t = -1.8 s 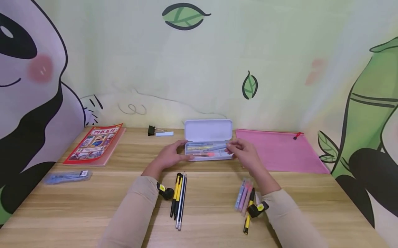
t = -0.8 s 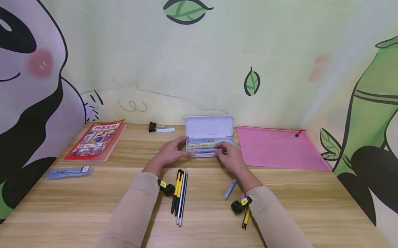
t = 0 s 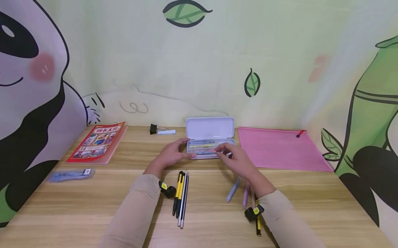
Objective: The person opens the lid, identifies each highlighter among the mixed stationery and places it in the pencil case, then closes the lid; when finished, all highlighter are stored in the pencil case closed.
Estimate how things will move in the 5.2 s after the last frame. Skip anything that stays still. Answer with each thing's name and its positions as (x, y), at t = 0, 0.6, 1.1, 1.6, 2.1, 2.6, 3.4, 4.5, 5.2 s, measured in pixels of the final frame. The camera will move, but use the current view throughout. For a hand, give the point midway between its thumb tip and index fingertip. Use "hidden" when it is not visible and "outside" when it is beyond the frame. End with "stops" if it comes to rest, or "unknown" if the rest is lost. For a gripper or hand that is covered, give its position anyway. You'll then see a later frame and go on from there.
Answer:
blue highlighter: (234, 189) (226, 187) (217, 183) (216, 175) (214, 161) (203, 144) (202, 146) (196, 146) hidden
purple highlighter with pink cap: (246, 194) (246, 194) (246, 194) (246, 194) (246, 194) (246, 194) (246, 194) (246, 194) (193, 187)
right hand: (214, 150) (223, 168) (222, 173) (222, 170) (223, 154) (212, 137) (213, 139) (199, 145) (202, 174)

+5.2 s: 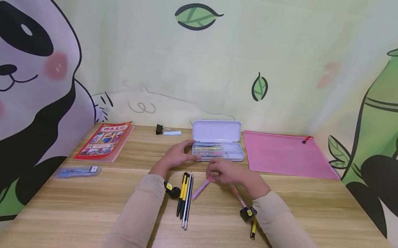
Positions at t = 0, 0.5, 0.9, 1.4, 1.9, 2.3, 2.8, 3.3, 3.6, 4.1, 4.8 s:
purple highlighter with pink cap: (203, 187) (217, 175) (212, 156) (212, 153) stops
peach-orange highlighter: (240, 199) (240, 199) (240, 199) (240, 199) (240, 199) (240, 199) (240, 199) (240, 199) (240, 199) (240, 188) (226, 175)
right hand: (207, 175) (220, 163) (219, 150) (219, 149) (217, 152) (217, 152) (217, 148) (234, 161) (238, 171) (229, 176) (230, 168)

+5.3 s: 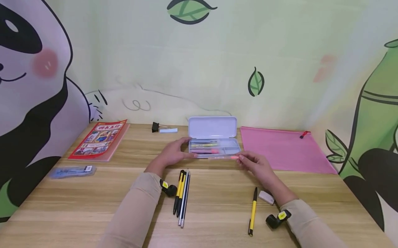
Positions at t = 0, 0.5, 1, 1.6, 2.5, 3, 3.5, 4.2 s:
pale lavender pencil case: (214, 142) (214, 142) (214, 142) (214, 142) (208, 142) (207, 143) stops
peach-orange highlighter: (224, 158) (207, 146) (206, 145) (206, 146) (199, 145) (199, 145) hidden hidden
right hand: (232, 154) (217, 141) (215, 142) (216, 143) (227, 137) (229, 136) (224, 140) (222, 140)

